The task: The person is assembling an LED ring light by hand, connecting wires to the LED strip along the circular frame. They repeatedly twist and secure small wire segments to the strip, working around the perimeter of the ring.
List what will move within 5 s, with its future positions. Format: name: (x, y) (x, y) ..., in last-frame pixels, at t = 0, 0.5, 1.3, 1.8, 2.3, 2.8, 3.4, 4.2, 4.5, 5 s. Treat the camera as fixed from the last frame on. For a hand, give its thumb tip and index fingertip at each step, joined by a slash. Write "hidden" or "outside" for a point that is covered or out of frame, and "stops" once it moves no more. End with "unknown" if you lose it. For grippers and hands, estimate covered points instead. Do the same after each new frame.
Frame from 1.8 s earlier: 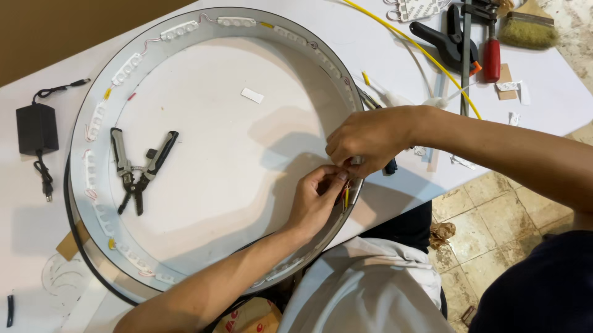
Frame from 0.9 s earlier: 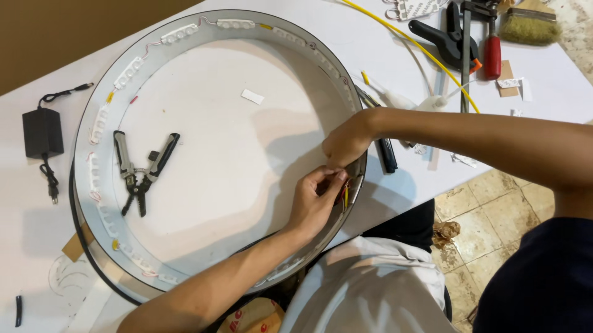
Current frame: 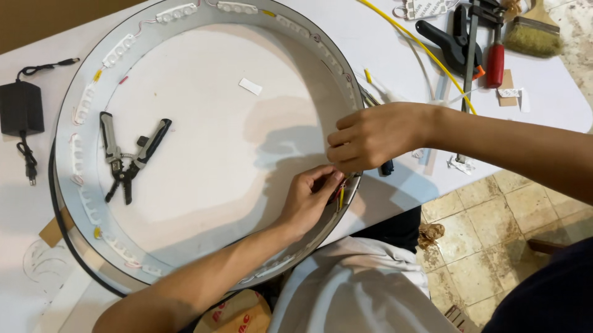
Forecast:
black power cable with stripped wire ends: (236, 243) (240, 240) (241, 240) (246, 236) (58, 249) (286, 219) (316, 212) (229, 246) stops
left hand: (342, 174)/(348, 172) (341, 175)/(349, 179) (339, 177)/(347, 176) (338, 178)/(347, 180) (346, 179)/(351, 172) (331, 191)/(326, 185) (334, 196)/(334, 188) (339, 194)/(339, 188) stops
right hand: (337, 164)/(350, 160) (340, 170)/(354, 164) (345, 167)/(343, 168) (332, 172)/(352, 172) (350, 170)/(351, 169) (344, 186)/(344, 187) (342, 189)/(343, 191) (339, 187)/(337, 189) stops

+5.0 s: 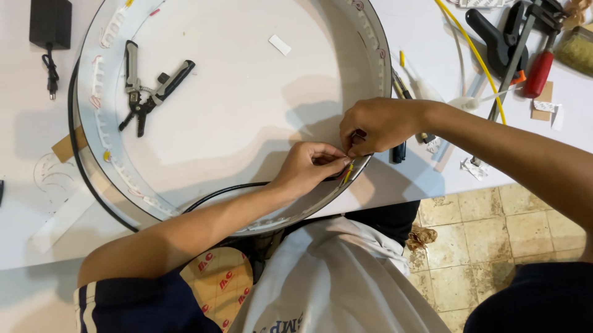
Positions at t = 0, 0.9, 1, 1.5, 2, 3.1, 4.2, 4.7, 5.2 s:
right hand: (349, 157)/(345, 157) (349, 154)/(350, 156) (350, 150)/(346, 156) (346, 154)/(354, 149) (341, 157)/(351, 155) (352, 149)/(353, 153) (350, 156)/(353, 155) (349, 156)/(360, 153) (358, 151)/(353, 147)

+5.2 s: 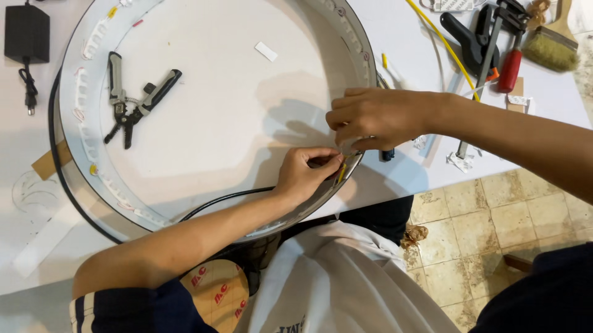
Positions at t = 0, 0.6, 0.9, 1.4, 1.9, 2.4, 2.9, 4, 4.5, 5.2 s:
right hand: (350, 150)/(345, 146) (342, 154)/(346, 149) (344, 153)/(350, 152) (328, 153)/(352, 154) (349, 145)/(350, 146) (342, 155)/(346, 151) (346, 145)/(345, 150) (341, 149)/(345, 153) (341, 156)/(349, 154) (348, 148)/(346, 153)

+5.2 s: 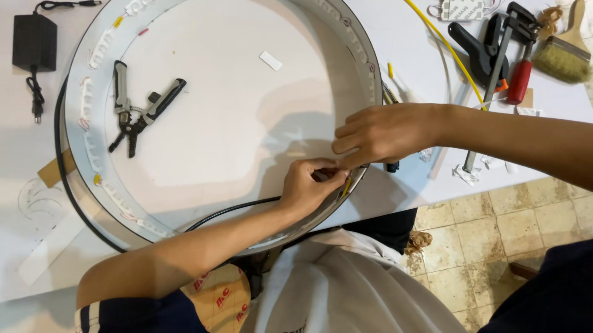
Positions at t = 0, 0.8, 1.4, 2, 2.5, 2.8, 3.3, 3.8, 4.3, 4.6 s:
black power cable with stripped wire ends: (233, 207) (233, 207) (236, 207) (232, 208) (233, 206) (234, 204) (235, 204) (234, 203) (320, 191) (214, 200)
left hand: (344, 172)/(344, 168) (348, 169)/(346, 173) (345, 173)/(341, 175) (345, 171)/(344, 167) (345, 171)/(342, 169) (345, 171)/(341, 169) (346, 171)/(341, 172) (343, 172)/(335, 178) (342, 162)/(344, 167) (336, 191)/(339, 182)
right hand: (352, 160)/(349, 165) (348, 163)/(351, 165) (328, 160)/(360, 163) (351, 154)/(350, 159) (350, 157)/(352, 158) (348, 161)/(352, 159) (347, 161)/(353, 157) (341, 164)/(343, 160) (337, 129)/(335, 118) (354, 148)/(347, 138)

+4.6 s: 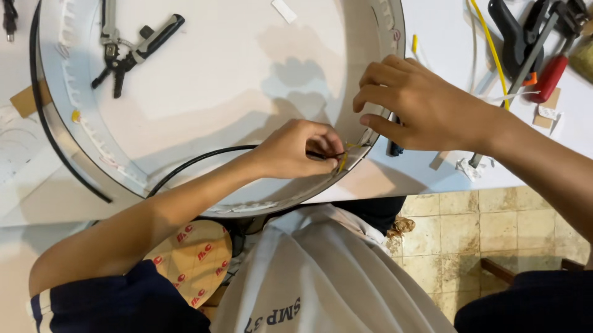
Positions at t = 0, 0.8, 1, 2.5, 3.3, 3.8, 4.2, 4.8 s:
black power cable with stripped wire ends: (204, 156) (207, 160) (205, 159) (215, 165) (220, 165) (213, 169) stops
left hand: (336, 166)/(340, 157) (343, 144)/(339, 142) (342, 139)/(341, 135) (340, 132)/(340, 131) (345, 131)/(345, 140) (340, 128)/(338, 139) (341, 130)/(345, 137) (333, 125)/(337, 126)
right hand: (363, 122)/(358, 110) (357, 132)/(354, 131) (359, 132)/(348, 123) (343, 134)/(353, 131) (350, 128)/(356, 120) (347, 130)/(356, 130) (342, 122)/(360, 127) (342, 124)/(341, 119)

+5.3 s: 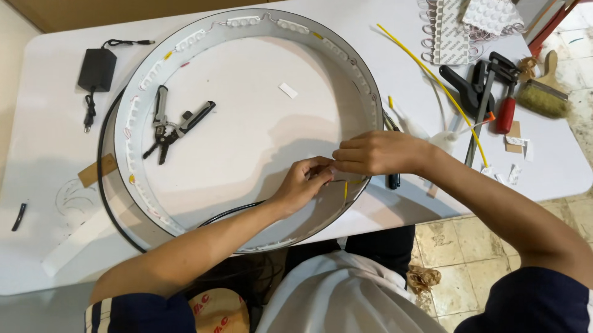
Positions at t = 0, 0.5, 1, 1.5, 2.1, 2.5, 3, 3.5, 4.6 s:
right hand: (341, 165)/(342, 166) (338, 164)/(348, 168) (341, 164)/(337, 156) (340, 165)/(345, 164) (363, 83)/(372, 98) (334, 165)/(339, 169) (343, 163)/(337, 155) (336, 162)/(356, 160) (337, 168)/(343, 166)

